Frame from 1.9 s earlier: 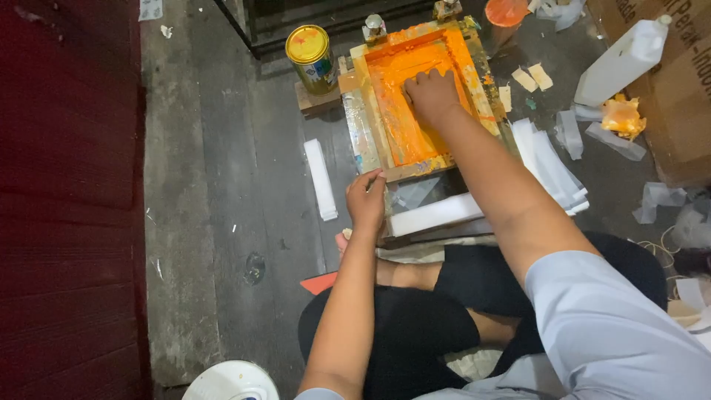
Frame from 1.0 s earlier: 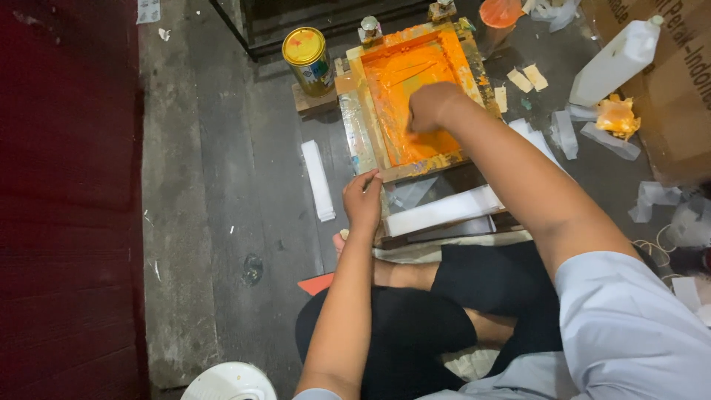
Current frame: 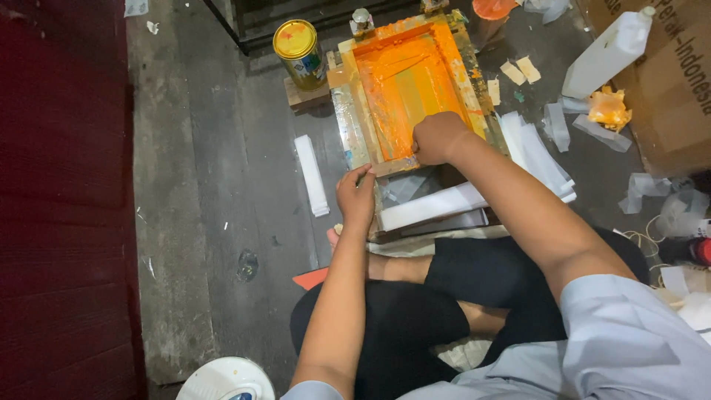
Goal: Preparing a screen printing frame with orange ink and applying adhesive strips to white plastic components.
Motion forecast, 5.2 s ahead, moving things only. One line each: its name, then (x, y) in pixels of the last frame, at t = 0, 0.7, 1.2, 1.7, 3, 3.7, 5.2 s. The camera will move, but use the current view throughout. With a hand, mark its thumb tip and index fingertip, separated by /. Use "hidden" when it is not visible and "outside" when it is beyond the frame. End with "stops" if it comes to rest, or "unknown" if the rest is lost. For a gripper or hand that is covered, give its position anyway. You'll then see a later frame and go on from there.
wooden squeegee: (433, 147) (413, 85) (428, 147) (410, 74) (409, 83) (420, 136) (403, 83)
right hand: (424, 152)/(427, 149) (400, 91)/(399, 87) (424, 153)/(423, 152) (403, 87)/(401, 80) (402, 95)/(396, 87) (413, 136)/(410, 136) (393, 100)/(390, 85)

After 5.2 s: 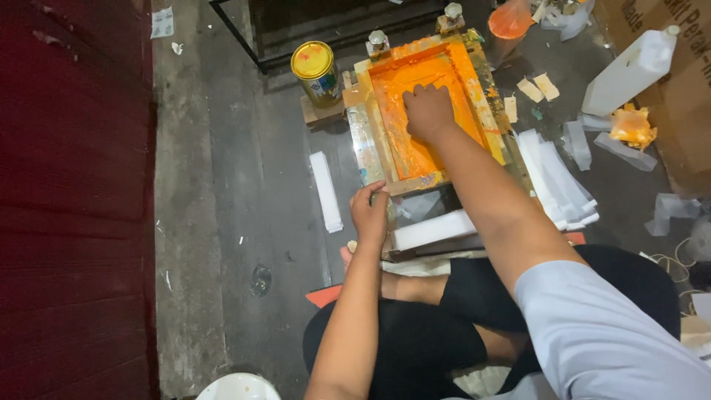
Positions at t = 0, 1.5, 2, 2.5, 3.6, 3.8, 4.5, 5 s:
wooden screen printing frame with orange ink: (427, 112) (427, 112) (433, 110) (438, 100) (449, 84) (452, 83) (446, 97) (439, 109)
wooden squeegee: (425, 102) (519, 136) (521, 134) (540, 111) (568, 82) (574, 84) (548, 110) (517, 135)
translucent plastic strip: hidden hidden hidden (463, 176) (443, 155) (448, 161) (454, 197) (445, 189)
left hand: (387, 192)/(385, 184) (401, 197)/(393, 186) (398, 195)/(395, 185) (378, 197)/(396, 188) (443, 192)/(443, 183) (440, 205)/(442, 191) (401, 226)/(402, 218) (412, 225)/(404, 216)
right hand: (414, 119)/(411, 105) (490, 176)/(482, 151) (490, 176)/(480, 150) (498, 155)/(501, 130) (511, 124)/(518, 92) (515, 126)/(522, 94) (503, 148)/(508, 117) (490, 175)/(475, 146)

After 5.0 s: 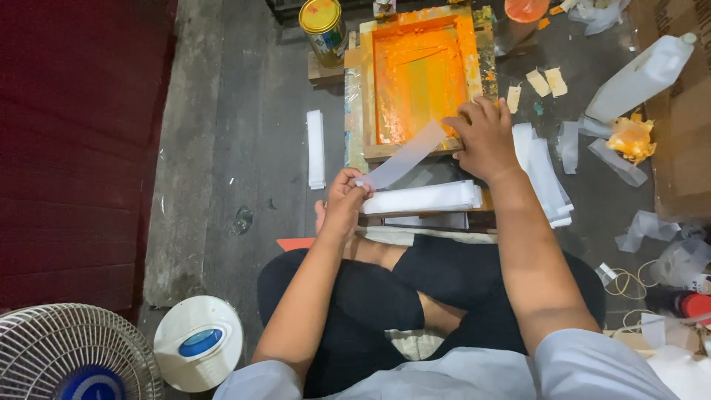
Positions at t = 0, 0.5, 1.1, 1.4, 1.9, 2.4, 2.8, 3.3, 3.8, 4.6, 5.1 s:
wooden squeegee: (480, 114) (486, 129) stops
translucent plastic strip: (403, 158) (388, 150) (393, 139) (403, 146) (413, 151) (407, 151) (411, 148) (416, 143) (415, 146) (423, 141) (419, 152)
left hand: (368, 188)/(362, 178) (371, 187)/(361, 177) (373, 186)/(373, 179) (380, 190)/(380, 184) (384, 191)/(387, 185) (372, 184)/(372, 173) (367, 178)/(371, 172) (363, 186)/(369, 165) (371, 181)/(364, 166) (379, 184)/(372, 172) (380, 188)/(373, 181)
right hand: (459, 155)/(447, 123) (415, 172)/(422, 129) (382, 168)/(386, 171) (402, 144)/(406, 151) (442, 116)/(440, 113) (450, 121)/(446, 113) (459, 117)/(455, 111) (461, 117)/(459, 111) (463, 124)/(460, 107) (382, 179)/(382, 157) (426, 146)/(427, 144)

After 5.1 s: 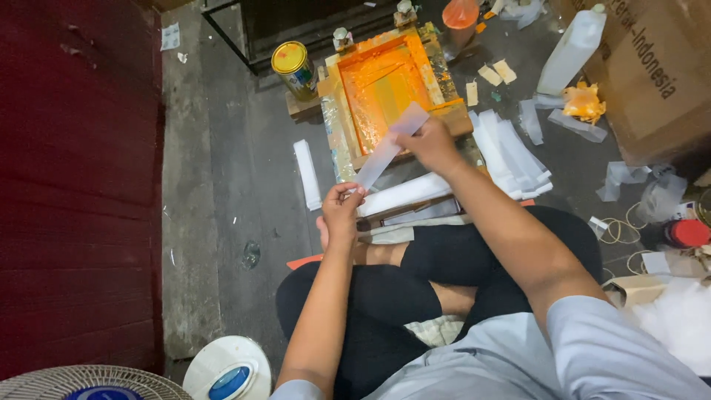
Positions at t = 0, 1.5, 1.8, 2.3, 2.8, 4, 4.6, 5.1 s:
translucent plastic strip: (390, 148) (285, 165) (286, 168) (285, 167) (292, 174) hidden hidden hidden
stack of white plastic strips: (404, 194) (404, 194) (404, 194) (404, 194) (404, 194) (404, 194) (404, 194) (392, 205)
left hand: (362, 189)/(355, 185) (296, 202)/(296, 194) (295, 204)/(296, 194) (293, 199)/(289, 195) (307, 198)/(287, 191) (327, 197)/(298, 177) (360, 215)/(349, 194) (366, 230)/(359, 205)
right hand: (394, 140)/(395, 139) (275, 130)/(274, 132) (285, 136)/(280, 139) (288, 137)/(284, 139) (283, 159)/(280, 136) (343, 205)/(332, 174) (428, 171)/(421, 147) (427, 206)/(415, 186)

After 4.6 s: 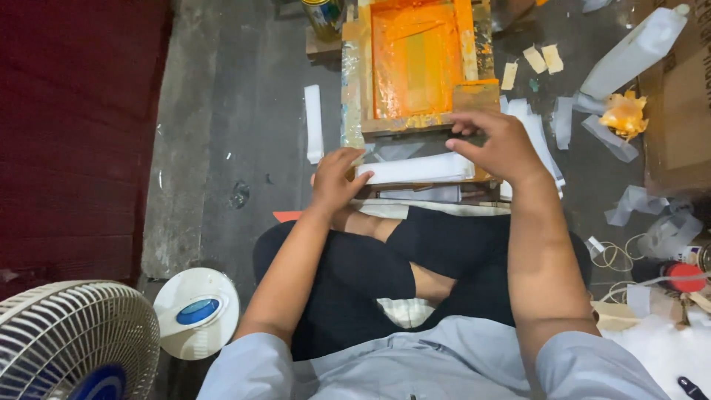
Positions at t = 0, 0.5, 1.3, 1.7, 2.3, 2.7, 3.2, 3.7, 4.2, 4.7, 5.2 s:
translucent plastic strip: hidden hidden hidden hidden hidden (406, 168) (399, 156) (370, 126) (389, 122) (417, 136) (434, 144)
left hand: (371, 176)/(365, 152) (374, 192)/(372, 166) (373, 188)/(373, 166) (375, 187)/(376, 165) (377, 185)/(375, 163) (378, 184)/(375, 162) (361, 164)/(348, 135) (369, 155)/(368, 132) (392, 181)/(381, 144) (403, 192)/(399, 160) (407, 199)/(405, 184)
right hand: (452, 146)/(451, 120) (439, 182)/(432, 160) (446, 181)/(437, 159) (447, 178)/(440, 160) (446, 177)/(440, 158) (447, 175)/(441, 158) (434, 170)/(431, 149) (386, 171)/(396, 146) (394, 163)/(397, 161) (417, 135)/(421, 134) (454, 109)/(454, 108)

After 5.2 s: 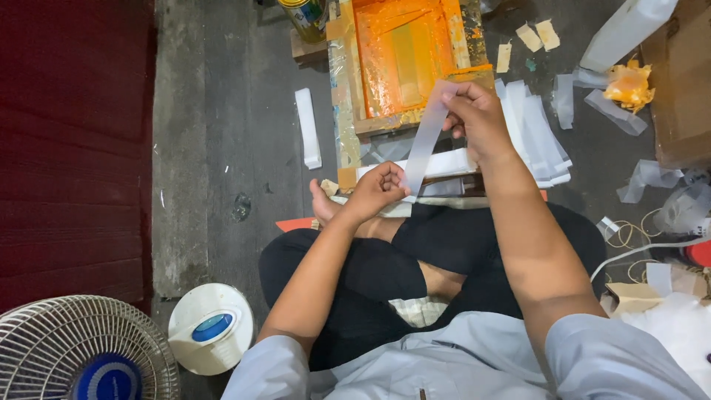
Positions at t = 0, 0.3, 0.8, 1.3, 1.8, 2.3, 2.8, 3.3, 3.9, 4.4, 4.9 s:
wooden screen printing frame with orange ink: (405, 53) (405, 53) (405, 53) (405, 53) (405, 53) (405, 53) (405, 53) (405, 53) (404, 47) (395, 6) outside
wooden squeegee: (472, 79) (472, 79) (472, 79) (472, 79) (472, 79) (472, 79) (472, 79) (467, 87) (466, 59) outside outside
translucent plastic strip: (429, 134) (428, 133) (431, 128) (418, 113) (395, 108) (416, 114) (425, 127) (408, 139) (393, 160) (395, 131) (408, 87)
left hand: (408, 193)/(404, 178) (406, 188)/(397, 182) (394, 179)/(399, 165) (390, 174)/(386, 150) (381, 167)/(374, 140) (389, 176)/(386, 149) (390, 183)/(395, 157) (385, 183)/(390, 158) (381, 201)/(380, 176) (386, 163)/(386, 136) (411, 123)/(403, 99)
right hand: (446, 97)/(446, 96) (449, 91)/(446, 88) (460, 88)/(448, 72) (419, 118)/(417, 100) (388, 158)/(385, 140) (418, 118)/(419, 100) (467, 79)/(464, 75) (460, 107)/(454, 66) (449, 112)/(442, 72) (448, 49)/(444, 26) (446, 28)/(438, 13)

